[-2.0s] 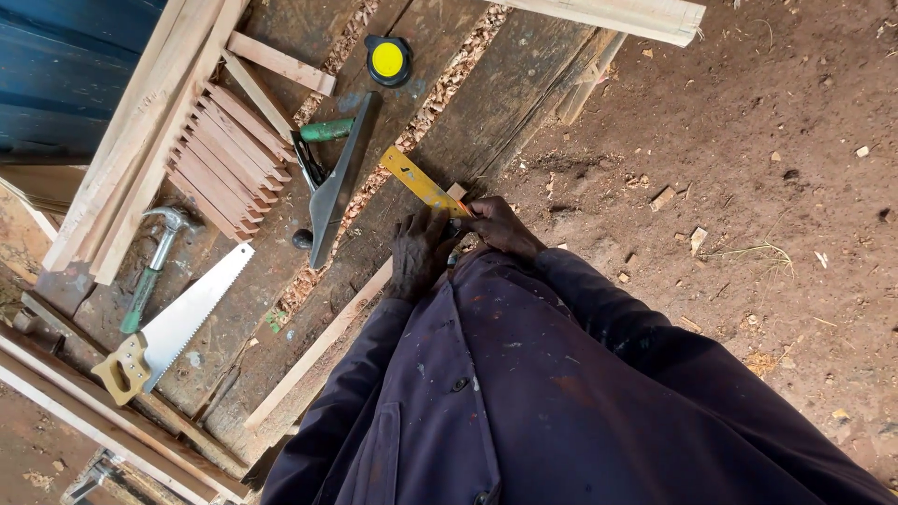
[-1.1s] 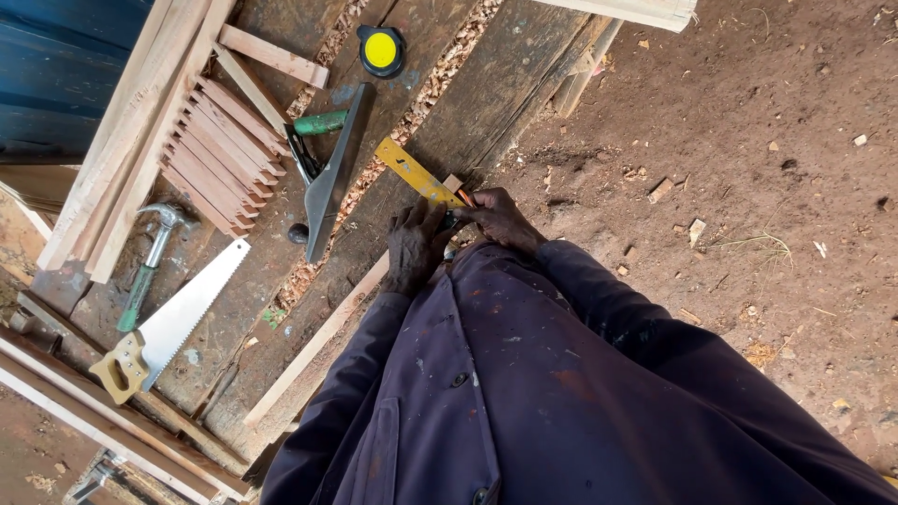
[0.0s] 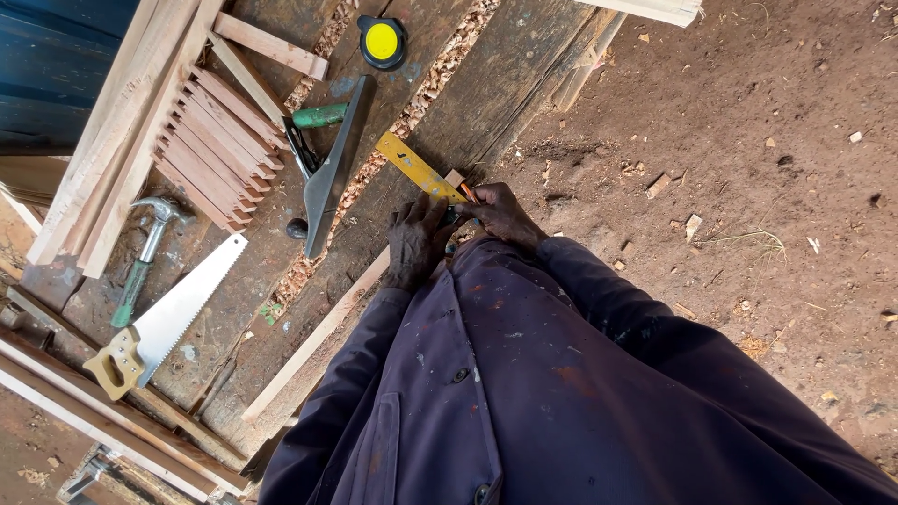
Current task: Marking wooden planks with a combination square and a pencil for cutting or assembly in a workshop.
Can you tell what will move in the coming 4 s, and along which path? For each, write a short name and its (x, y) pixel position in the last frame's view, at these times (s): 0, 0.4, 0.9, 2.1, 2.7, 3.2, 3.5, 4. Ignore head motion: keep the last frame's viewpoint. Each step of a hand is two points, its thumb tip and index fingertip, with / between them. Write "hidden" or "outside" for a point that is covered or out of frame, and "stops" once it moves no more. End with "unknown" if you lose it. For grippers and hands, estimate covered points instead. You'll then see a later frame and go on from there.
yellow try square: (420, 170) (418, 168) (420, 172) (419, 168) (459, 136) (407, 171) stops
orange pencil: (469, 194) (474, 188) (486, 168) (467, 188) (506, 166) (458, 190) stops
left hand: (457, 228)/(445, 197) (454, 227)/(444, 197) (456, 229)/(444, 199) (450, 227)/(430, 196) (418, 240)/(402, 231) (456, 224)/(427, 195) (452, 223)/(436, 193) (452, 223)/(437, 193)
right hand: (463, 203)/(464, 207) (461, 201)/(465, 206) (468, 167)/(464, 168) (455, 204)/(474, 212) (490, 182)/(490, 185) (442, 204)/(443, 205) (442, 201)/(443, 203) (449, 200)/(448, 202)

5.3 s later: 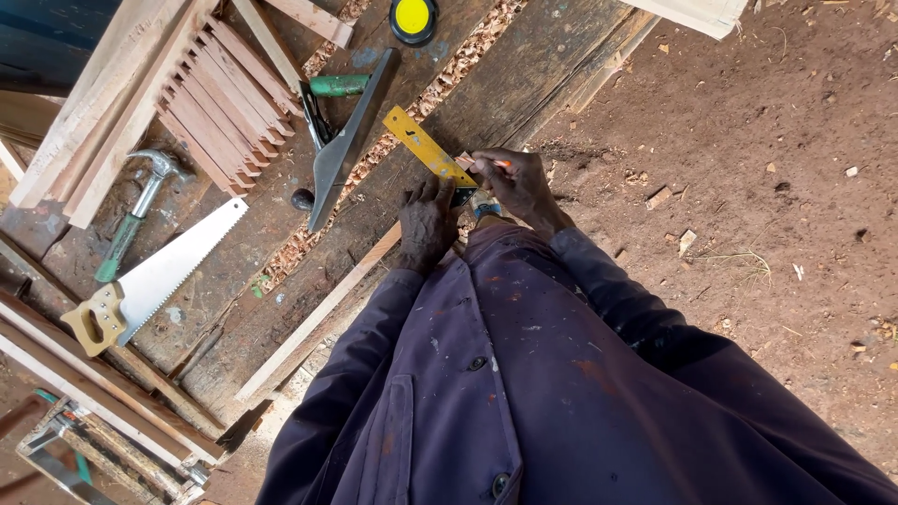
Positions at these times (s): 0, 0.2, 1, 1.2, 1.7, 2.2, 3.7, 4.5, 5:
yellow try square: (429, 150) (429, 149) (424, 151) (441, 145) (532, 90) (541, 75) (430, 144) stops
orange pencil: (494, 164) (489, 170) (484, 173) (487, 175) (572, 137) (577, 127) (479, 169) stops
long thin wooden strip: (355, 276) (353, 278) (350, 281) (345, 285) (353, 290) (84, 330) (360, 283) stops
left hand: (465, 211)/(453, 178) (465, 211)/(454, 179) (464, 214)/(452, 179) (440, 226)/(413, 193) (384, 264)/(376, 249) (74, 300)/(33, 334) (468, 211)/(450, 166) stops
right hand: (482, 163)/(473, 154) (474, 163)/(467, 158) (467, 178)/(476, 190) (471, 191)/(486, 202) (549, 150)/(549, 148) (552, 138)/(551, 143) (463, 179)/(466, 187) (463, 190)/(471, 192) (463, 190)/(467, 191)

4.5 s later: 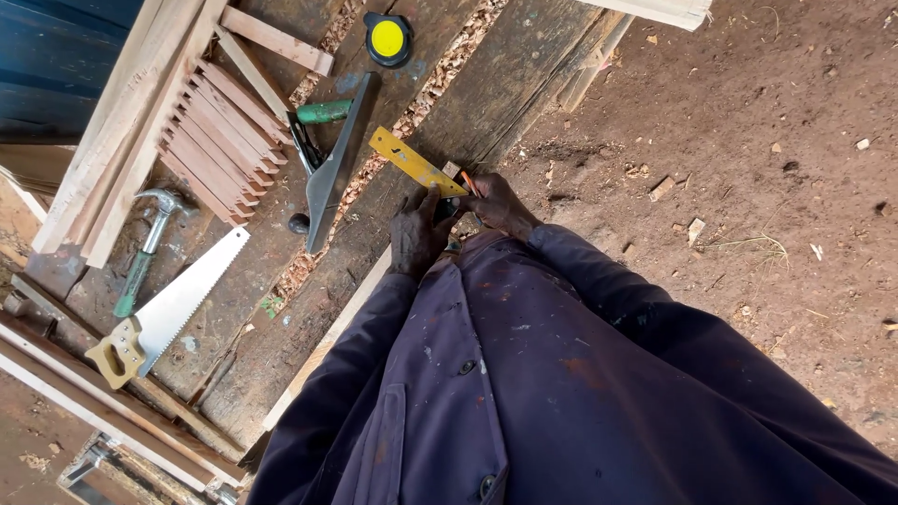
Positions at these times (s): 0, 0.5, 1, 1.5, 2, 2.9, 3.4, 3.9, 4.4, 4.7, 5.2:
yellow try square: (417, 166) (416, 166) (417, 166) (416, 165) (415, 167) (413, 166) (490, 122) (443, 150) (421, 168) stops
orange pencil: (470, 184) (469, 185) (489, 175) (483, 165) (472, 175) (467, 186) (538, 156) (494, 178) (470, 185) stops
left hand: (458, 222)/(439, 185) (456, 220)/(438, 186) (453, 223)/(435, 186) (453, 224)/(435, 185) (455, 224)/(437, 187) (452, 224)/(434, 187) (366, 303)/(360, 284) (367, 290)/(365, 279) (436, 230)/(414, 202) (458, 224)/(443, 186) (456, 222)/(443, 185)
right hand: (449, 202)/(457, 203) (450, 202)/(454, 202) (473, 184)/(474, 198) (465, 165)/(461, 162) (457, 171)/(448, 166) (456, 196)/(468, 201) (518, 168)/(518, 172) (483, 191)/(487, 200) (456, 198)/(458, 207) (457, 194)/(458, 198) (458, 195)/(458, 198)

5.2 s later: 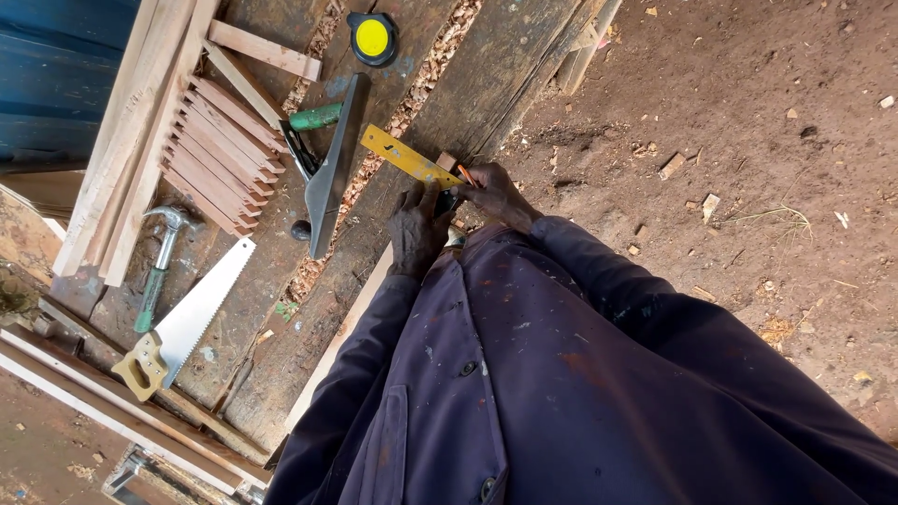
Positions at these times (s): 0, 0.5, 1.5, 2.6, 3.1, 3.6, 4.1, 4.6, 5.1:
yellow try square: (411, 160) (411, 158) (408, 160) (430, 143) (455, 118) (418, 170) (417, 158) stops
orange pencil: (467, 175) (497, 161) (465, 170) (499, 154) (525, 135) (479, 180) stops
left hand: (454, 217)/(438, 180) (453, 217)/(437, 181) (454, 215)/(436, 181) (400, 262)/(376, 240) (344, 310)/(341, 298) (389, 281)/(366, 280) (460, 218)/(446, 181) stops
right hand: (455, 189)/(455, 192) (494, 134)/(481, 155) (455, 172)/(455, 174) (479, 165)/(474, 160) (503, 146)/(498, 141) (466, 189)/(460, 184) (460, 180)/(461, 177) stops

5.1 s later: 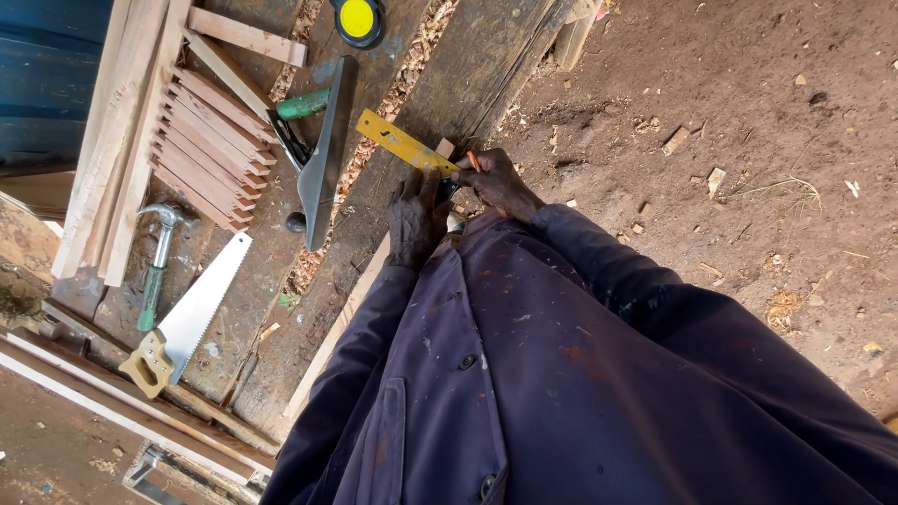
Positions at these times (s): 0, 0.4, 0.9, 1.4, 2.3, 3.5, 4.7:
yellow try square: (407, 147) (407, 146) (408, 146) (408, 146) (406, 147) (400, 151) (461, 26)
orange pencil: (474, 161) (475, 162) (476, 161) (476, 163) (491, 149) (462, 146) (525, 29)
long thin wooden strip: (366, 279) (367, 279) (367, 279) (367, 280) (362, 283) (351, 293) (357, 299)
left hand: (451, 206)/(437, 168) (453, 206)/(438, 168) (453, 206)/(437, 168) (452, 205)/(438, 170) (450, 207)/(434, 170) (442, 202)/(432, 177) (350, 320)/(345, 320)
right hand: (452, 172)/(451, 165) (452, 174)/(450, 167) (455, 173)/(452, 166) (454, 175)/(452, 168) (500, 112)/(478, 141) (444, 154)/(464, 170) (493, 51)/(525, 23)

